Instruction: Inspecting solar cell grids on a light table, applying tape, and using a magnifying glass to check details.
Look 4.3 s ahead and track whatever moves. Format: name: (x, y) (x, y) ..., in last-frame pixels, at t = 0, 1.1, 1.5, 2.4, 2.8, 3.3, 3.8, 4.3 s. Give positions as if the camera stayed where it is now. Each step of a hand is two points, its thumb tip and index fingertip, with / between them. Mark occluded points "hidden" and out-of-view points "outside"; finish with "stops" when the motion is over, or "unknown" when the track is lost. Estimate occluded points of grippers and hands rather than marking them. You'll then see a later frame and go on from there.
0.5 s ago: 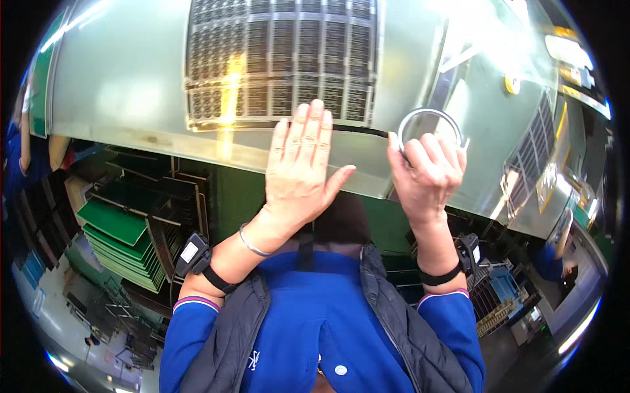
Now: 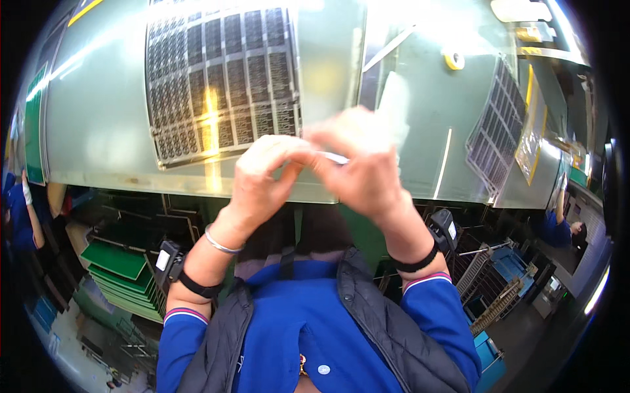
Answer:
black tape roll with white core: (330, 157) (291, 112) (293, 113) (290, 110) (280, 115) (239, 153) (276, 207) (292, 213)
craft knife with cream handle: (389, 49) (319, 174) (318, 172) (318, 169) (332, 161) (347, 128) (336, 188) (410, 53)
left hand: (294, 161)/(303, 140) (287, 138)/(283, 132) (287, 141)/(285, 135) (284, 140)/(282, 135) (274, 141)/(274, 136) (226, 132)/(241, 118) (289, 148)/(299, 132) (306, 175)/(296, 140)
right hand: (313, 144)/(322, 141) (321, 185)/(324, 168) (319, 181)/(322, 165) (319, 180)/(324, 164) (326, 173)/(333, 157) (342, 148)/(365, 125) (335, 190)/(337, 162) (407, 58)/(415, 53)

